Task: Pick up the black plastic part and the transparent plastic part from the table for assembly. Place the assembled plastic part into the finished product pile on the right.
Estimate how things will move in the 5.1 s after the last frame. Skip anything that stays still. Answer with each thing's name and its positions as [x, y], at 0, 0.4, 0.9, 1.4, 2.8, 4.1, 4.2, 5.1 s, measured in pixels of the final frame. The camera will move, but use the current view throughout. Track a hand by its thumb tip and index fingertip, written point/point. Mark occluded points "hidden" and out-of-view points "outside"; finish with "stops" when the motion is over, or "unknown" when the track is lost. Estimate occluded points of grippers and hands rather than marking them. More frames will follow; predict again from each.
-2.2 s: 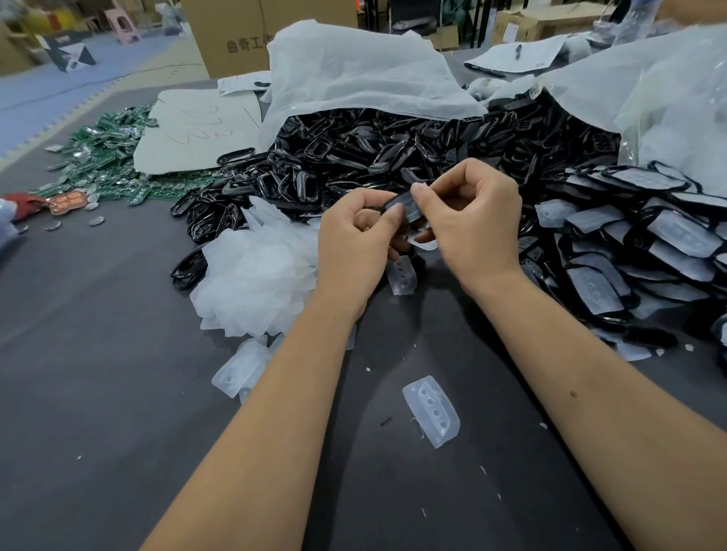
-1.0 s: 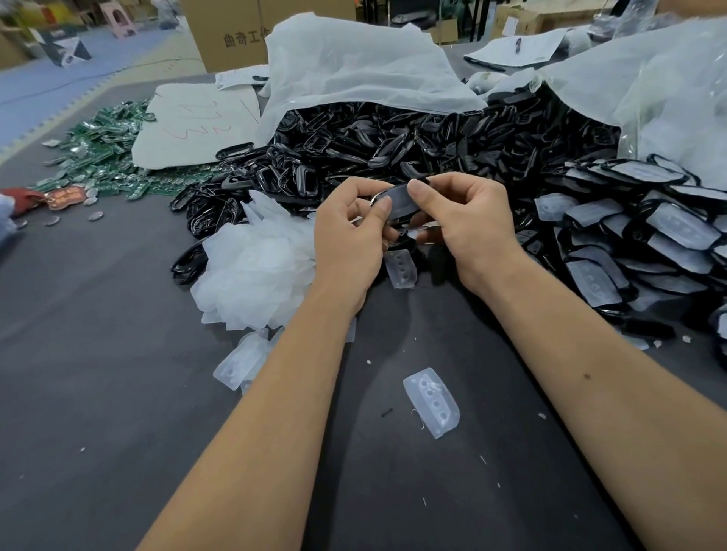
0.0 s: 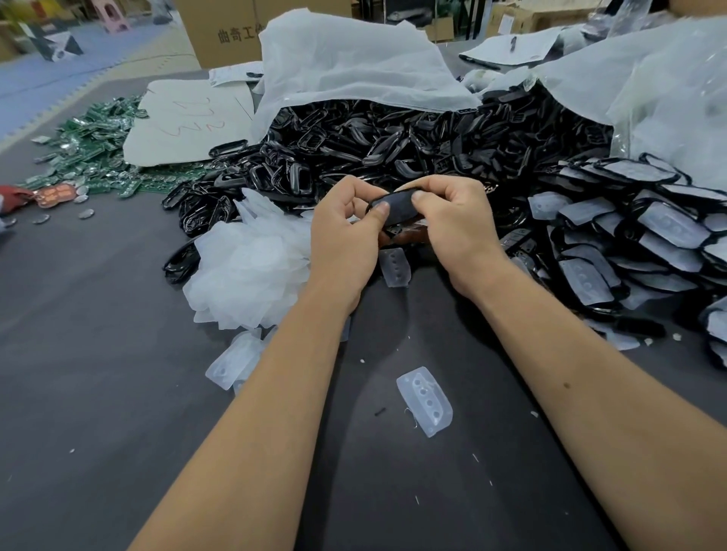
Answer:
black key fob shell with translucent pad: [399, 208] [397, 212] [397, 210] [399, 200] [420, 185] hidden hidden hidden
left hand: [382, 208]/[387, 205] [380, 210]/[386, 207] [384, 206]/[390, 204] [355, 181]/[372, 201] [401, 187]/[409, 180] [363, 233]/[378, 213] [367, 230]/[380, 208] [313, 186]/[325, 187]
right hand: [414, 200]/[396, 202] [399, 201]/[391, 201] [415, 200]/[400, 187] [400, 204]/[395, 196] [435, 191]/[427, 172] [447, 194]/[421, 178] [451, 186]/[428, 176] [411, 219]/[408, 214]

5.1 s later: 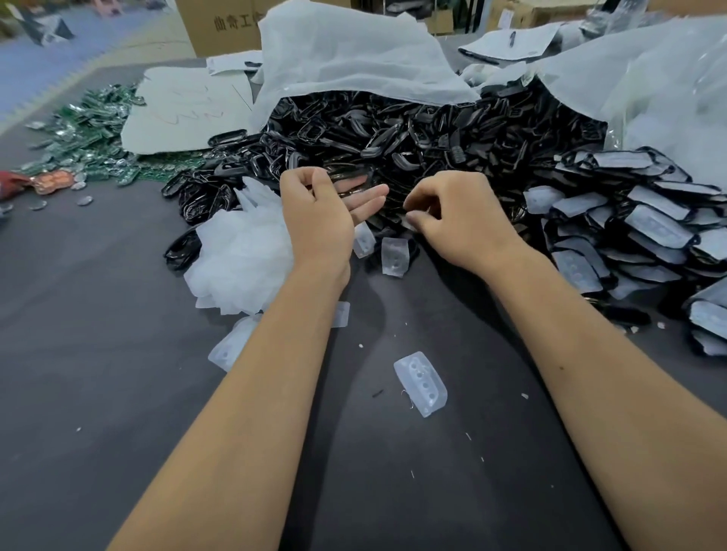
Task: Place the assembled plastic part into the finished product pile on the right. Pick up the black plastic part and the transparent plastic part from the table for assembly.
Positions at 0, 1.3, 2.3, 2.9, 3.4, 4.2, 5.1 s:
black plastic key fob shell: [341, 185] [354, 192] [373, 197] [382, 199] [388, 201] [384, 191] [339, 164]
small black button insert: hidden hidden [417, 178] [396, 185] [391, 200] [391, 191] [343, 162]
translucent silicone button pad: [395, 257] [399, 238] [407, 243] stops
left hand: [313, 176]/[325, 177] [338, 170]/[355, 190] [369, 205]/[378, 194] [369, 214]/[377, 190] [368, 220]/[383, 191] [382, 193]/[373, 185] [334, 169]/[322, 168]
right hand: [409, 210]/[406, 206] [405, 220]/[416, 220] [425, 185]/[433, 183] [406, 188]/[399, 177] [404, 192]/[401, 190] [400, 195]/[408, 192] [348, 221]/[374, 215]

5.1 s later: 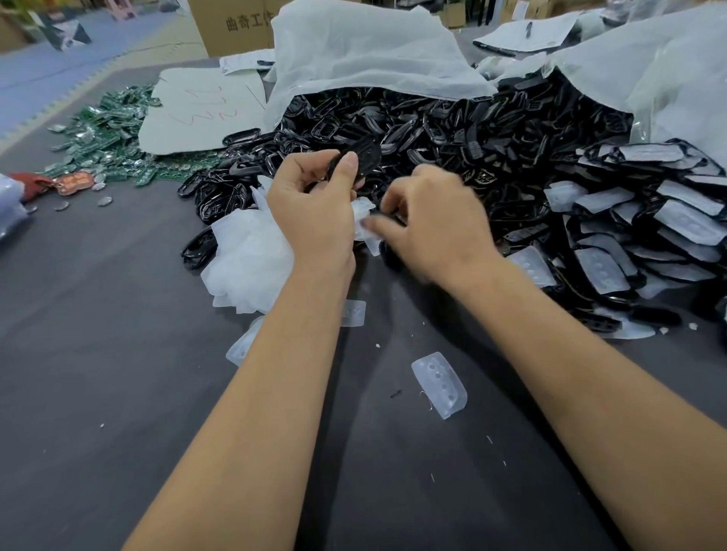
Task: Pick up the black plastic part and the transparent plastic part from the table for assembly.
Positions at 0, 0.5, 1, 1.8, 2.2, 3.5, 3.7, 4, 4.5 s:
black plastic key fob shell: [354, 161] [360, 181] [378, 194] [396, 196] [400, 197] [402, 196] [403, 200] [403, 203] [396, 203]
translucent silicone button pad: [366, 224] [428, 175] [416, 182] [409, 197] [408, 195] [403, 190] [405, 193] [408, 180] [409, 192]
left hand: [349, 166]/[337, 166] [361, 178]/[353, 175] [385, 190]/[377, 185] [397, 195]/[395, 186] [397, 191]/[402, 181] [400, 202]/[398, 190] [407, 201]/[406, 192] [399, 204]/[399, 192] [373, 213]/[397, 190]
right hand: [363, 220]/[390, 213] [435, 181]/[428, 192] [421, 186]/[408, 181] [410, 192]/[432, 183] [415, 192]/[419, 194] [420, 188]/[423, 184] [419, 193]/[428, 188] [428, 182]/[430, 175] [421, 178]/[425, 177]

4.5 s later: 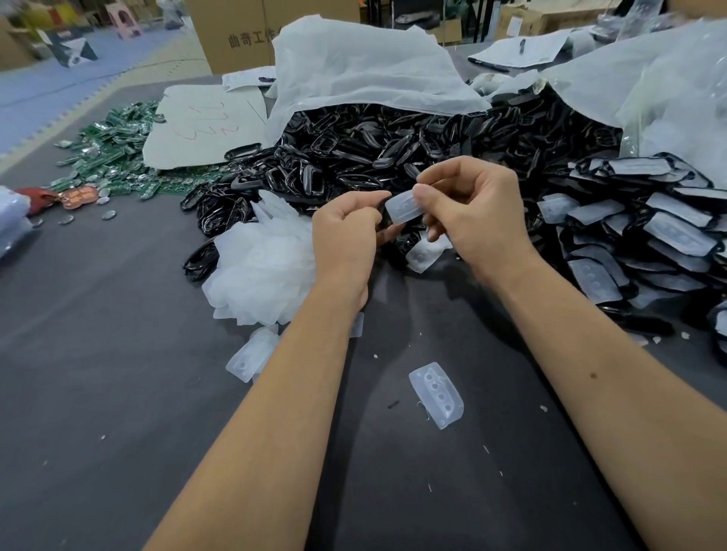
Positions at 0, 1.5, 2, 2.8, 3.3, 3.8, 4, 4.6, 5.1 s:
black plastic key fob shell: [393, 216] [405, 210] [409, 211] [402, 211] stops
left hand: [371, 225]/[393, 203] [392, 214]/[392, 200] [395, 219]/[400, 199] [394, 214]/[392, 204] [393, 207]/[393, 202] [400, 215]/[402, 202] [401, 217]/[402, 203] [393, 218]/[398, 208] [385, 211]/[388, 199]
right hand: [417, 192]/[421, 191] [422, 203]/[443, 193] [422, 210]/[429, 204] [410, 201]/[415, 205] [412, 204]/[416, 208] [408, 203]/[406, 210] [421, 206]/[408, 212] [416, 202]/[408, 212] [401, 219]/[397, 200]

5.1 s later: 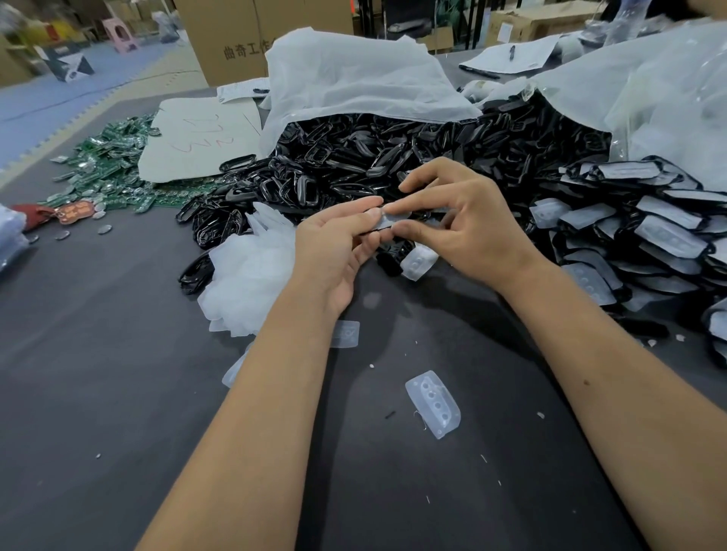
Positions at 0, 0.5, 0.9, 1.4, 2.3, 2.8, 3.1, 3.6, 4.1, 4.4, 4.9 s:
black plastic key fob shell: [392, 220] [391, 196] [396, 207] [385, 204] [389, 198] [394, 209] [396, 214] [399, 223] [394, 225] [401, 222] [513, 192]
translucent silicone button pad: [390, 222] hidden hidden hidden hidden hidden [399, 212] [400, 224] [396, 224] [403, 221] [514, 192]
left hand: [378, 220]/[381, 207] [376, 202]/[378, 195] [380, 202]/[389, 203] [368, 197]/[380, 203] [371, 195]/[368, 184] [361, 183]/[379, 218] [387, 215]/[382, 217] [390, 221]/[384, 226] [384, 218]/[373, 229] [385, 218]/[379, 230] [505, 177]/[475, 190]
right hand: [394, 228]/[390, 209] [408, 197]/[400, 201] [411, 211]/[403, 188] [408, 214]/[402, 199] [407, 217]/[401, 182] [431, 205]/[410, 189] [452, 203]/[413, 182] [403, 212]/[416, 227] [421, 198]/[407, 190] [405, 240]/[405, 201] [500, 205]/[515, 173]

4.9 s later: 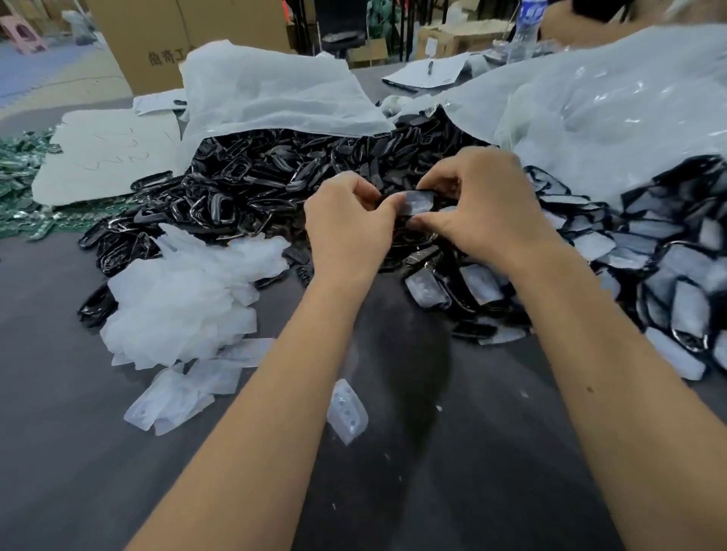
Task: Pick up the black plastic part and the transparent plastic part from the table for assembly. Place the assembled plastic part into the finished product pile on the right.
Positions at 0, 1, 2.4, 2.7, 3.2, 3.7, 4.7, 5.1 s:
black plastic key fob shell: hidden hidden [243, 221] [253, 226] [274, 238] [283, 237] [292, 242] [300, 242]
small black button insert: hidden hidden [302, 274] [345, 234] [329, 218] [309, 234] [317, 239] [307, 239]
left hand: [405, 190]/[381, 203] [266, 251]/[275, 244] [238, 236]/[241, 197] [249, 240]/[260, 217] [273, 223]/[269, 234] [273, 253]/[286, 231] [275, 250]/[278, 245] [284, 250]/[282, 251]
right hand: [403, 216]/[414, 186] [340, 211]/[318, 182] [305, 286]/[311, 273] [342, 231]/[340, 233] [335, 227]/[326, 207] [320, 248]/[298, 223] [329, 252]/[300, 231] [314, 232]/[321, 231]

